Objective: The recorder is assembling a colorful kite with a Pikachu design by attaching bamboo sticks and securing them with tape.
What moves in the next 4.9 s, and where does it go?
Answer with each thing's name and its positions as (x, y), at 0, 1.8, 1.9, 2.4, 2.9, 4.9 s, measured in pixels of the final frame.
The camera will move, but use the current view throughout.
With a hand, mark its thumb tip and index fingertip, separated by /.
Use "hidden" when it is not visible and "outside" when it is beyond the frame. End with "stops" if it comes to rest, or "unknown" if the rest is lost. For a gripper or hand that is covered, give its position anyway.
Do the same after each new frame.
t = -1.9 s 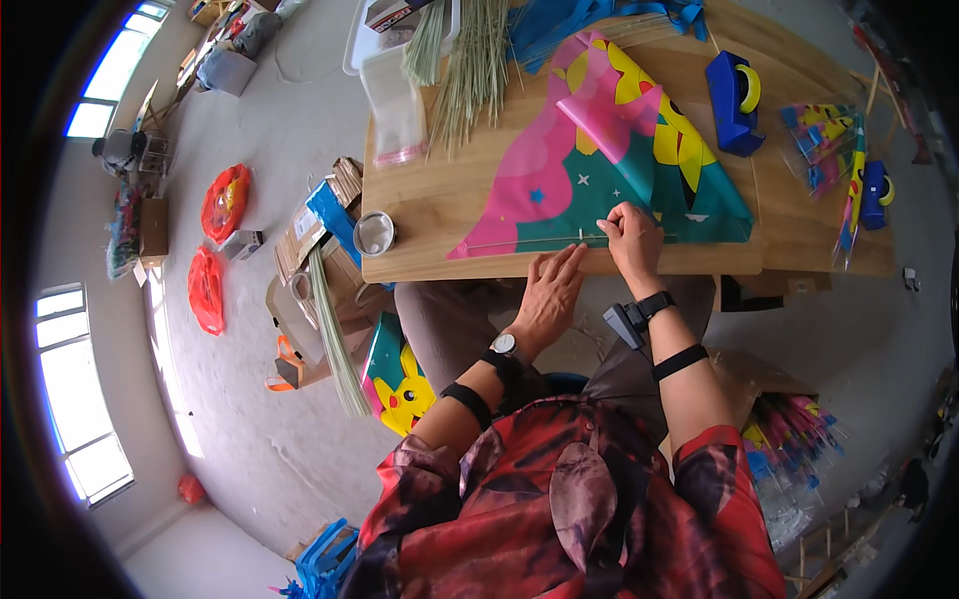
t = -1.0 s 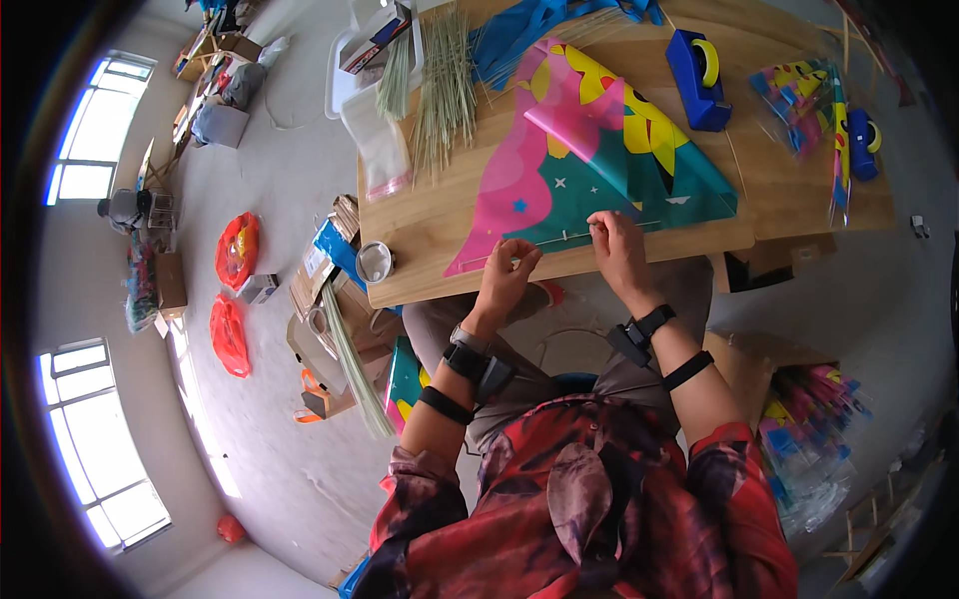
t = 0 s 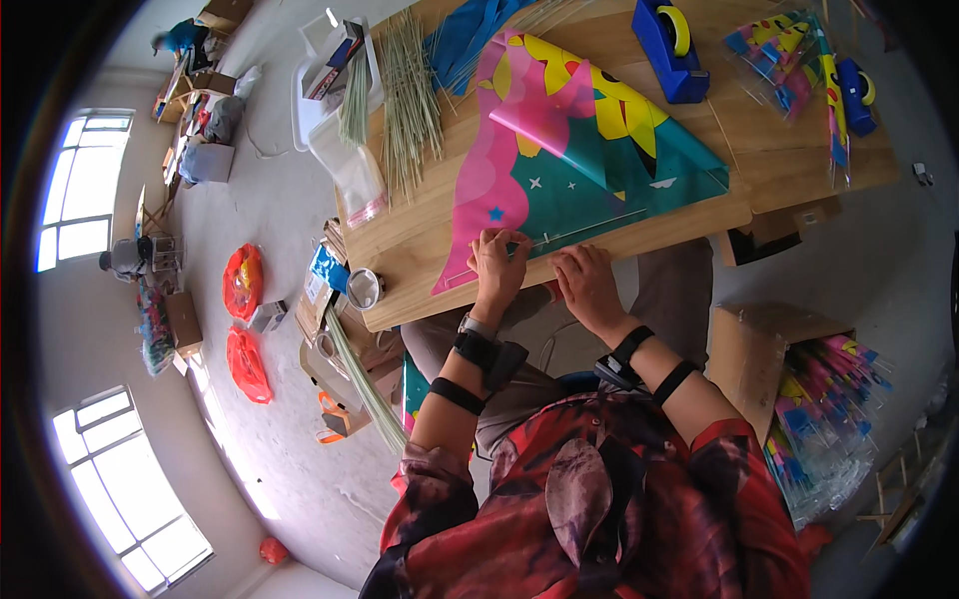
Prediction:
left hand: (529, 244)/(522, 239) (516, 239)/(504, 229) (502, 239)/(495, 223) (528, 282)/(535, 236) (523, 281)/(532, 239) (520, 292)/(515, 293)
right hand: (559, 271)/(554, 260) (557, 273)/(543, 249) (558, 273)/(544, 249) (557, 275)/(545, 250) (562, 271)/(545, 245) (677, 169)/(695, 129)

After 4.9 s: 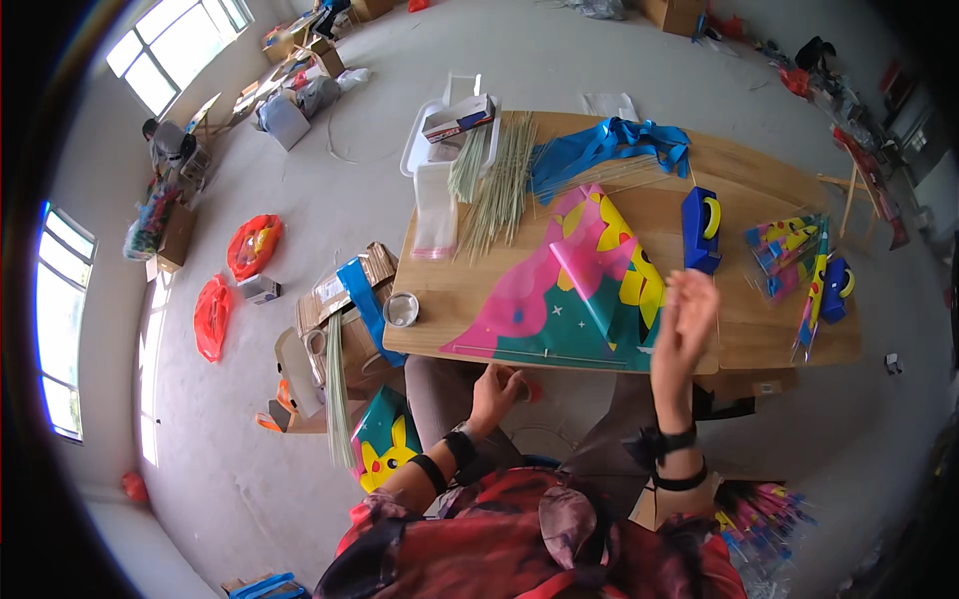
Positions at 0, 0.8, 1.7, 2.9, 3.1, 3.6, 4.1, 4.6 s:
colorful Pikachu kite sheet: (577, 292) (588, 303) (572, 293) (591, 270) (593, 271) (593, 281) stops
left hand: (526, 372)/(520, 373) (494, 345)/(497, 346) (578, 171)/(572, 169) (640, 281)/(650, 262) (608, 291)/(614, 266) (558, 224)/(556, 222) (554, 193)/(548, 188) (538, 181)/(538, 177)
right hand: (686, 309)/(704, 290) (664, 286)/(669, 261) (671, 367)/(673, 354) (661, 360)/(666, 348) (671, 360)/(675, 350) (673, 359)/(673, 360) stops

